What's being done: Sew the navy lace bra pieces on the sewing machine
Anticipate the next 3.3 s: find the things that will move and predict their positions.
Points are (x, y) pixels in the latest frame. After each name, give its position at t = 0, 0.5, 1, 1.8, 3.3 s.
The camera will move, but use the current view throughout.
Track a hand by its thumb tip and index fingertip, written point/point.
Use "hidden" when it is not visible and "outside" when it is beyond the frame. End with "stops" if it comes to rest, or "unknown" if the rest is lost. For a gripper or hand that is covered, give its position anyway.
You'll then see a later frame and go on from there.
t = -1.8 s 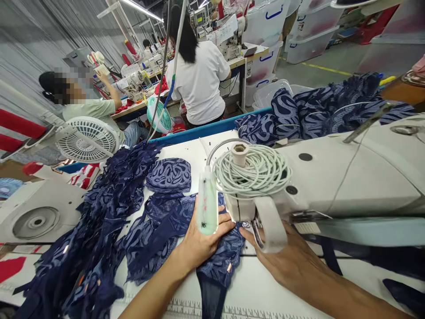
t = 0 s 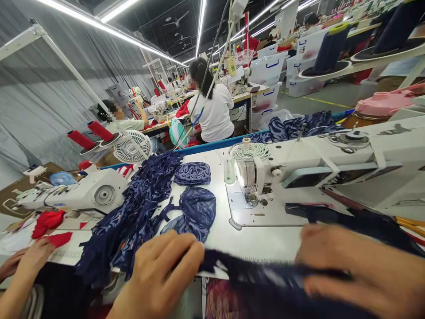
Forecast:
navy lace bra: (256, 282) (249, 235) (250, 235) (248, 237) (241, 248)
left hand: (193, 262)/(202, 257) (258, 267)/(255, 250) (260, 254)/(256, 238) (267, 260)/(257, 241) (242, 227)/(237, 227)

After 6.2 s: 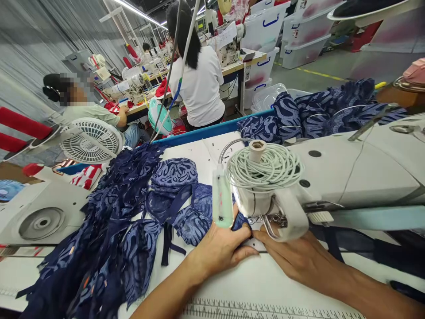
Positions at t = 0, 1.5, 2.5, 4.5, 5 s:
navy lace bra: (203, 215) (201, 210) (196, 202) (202, 257) (197, 253)
left hand: (257, 254)/(250, 236) (233, 229)/(249, 227) (230, 216)/(244, 219) (213, 257)/(213, 252) (210, 261)/(211, 256)
right hand: (274, 241)/(256, 234) (272, 233)/(250, 225) (276, 235)/(262, 234) unknown

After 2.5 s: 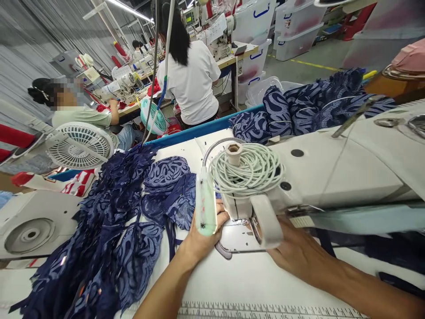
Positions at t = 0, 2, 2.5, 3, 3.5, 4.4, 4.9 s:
navy lace bra: (187, 204) (191, 262) (185, 258) (188, 258) (194, 256) (199, 256) (204, 262)
scissors with red and yellow handles: hidden hidden (253, 261) (247, 270) (268, 269) (287, 283) (314, 254)
left hand: (221, 217)/(236, 219) (200, 263)/(202, 256) (197, 266)/(200, 260) (202, 266)/(205, 264) (213, 280)/(214, 275) (233, 303)/(235, 293) (232, 305)/(230, 288)

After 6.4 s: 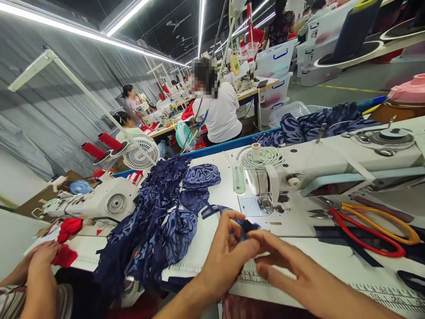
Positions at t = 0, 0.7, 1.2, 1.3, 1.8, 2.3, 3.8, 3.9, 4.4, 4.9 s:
navy lace bra: (242, 232) (264, 268) (277, 277) (278, 277) (278, 278) (267, 264) (269, 261) (269, 261) (267, 260) (267, 259)
left hand: (256, 240)/(246, 224) (245, 247)/(235, 228) (276, 265)/(269, 259) (277, 267)/(269, 267) (263, 261)/(260, 264) outside/(279, 269) (300, 307)/(279, 268) (299, 307)/(279, 268) (296, 305)/(279, 269) (297, 303)/(278, 268)
right hand: (253, 258)/(244, 242) (261, 241)/(251, 244) (279, 245)/(281, 253) (278, 244)/(282, 255) (264, 245)/(271, 253) (264, 229)/(264, 231) (305, 256)/(294, 253) (306, 258)/(295, 255) (298, 263)/(286, 261) (294, 260)/(281, 250)

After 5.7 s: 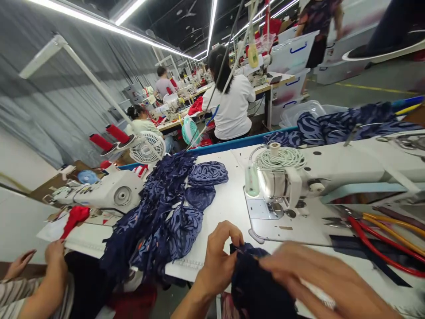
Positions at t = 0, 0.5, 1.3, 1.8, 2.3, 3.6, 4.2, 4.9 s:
navy lace bra: (258, 282) (246, 286) (212, 219) (233, 216) (232, 202) (231, 198) (229, 195) (228, 195)
left hand: (245, 244)/(236, 249) (236, 256)/(242, 252) (239, 241)/(243, 234) (277, 255)/(273, 239) (276, 236)/(275, 223) (263, 217)/(274, 218) (261, 214)/(272, 215) (264, 213)/(270, 213)
right hand: (274, 273)/(253, 258) (246, 252)/(252, 262) (244, 221)/(239, 222) (293, 231)/(268, 223) (299, 226)/(282, 230) (295, 220)/(286, 222) (298, 225)/(277, 216) (299, 225)/(288, 229)

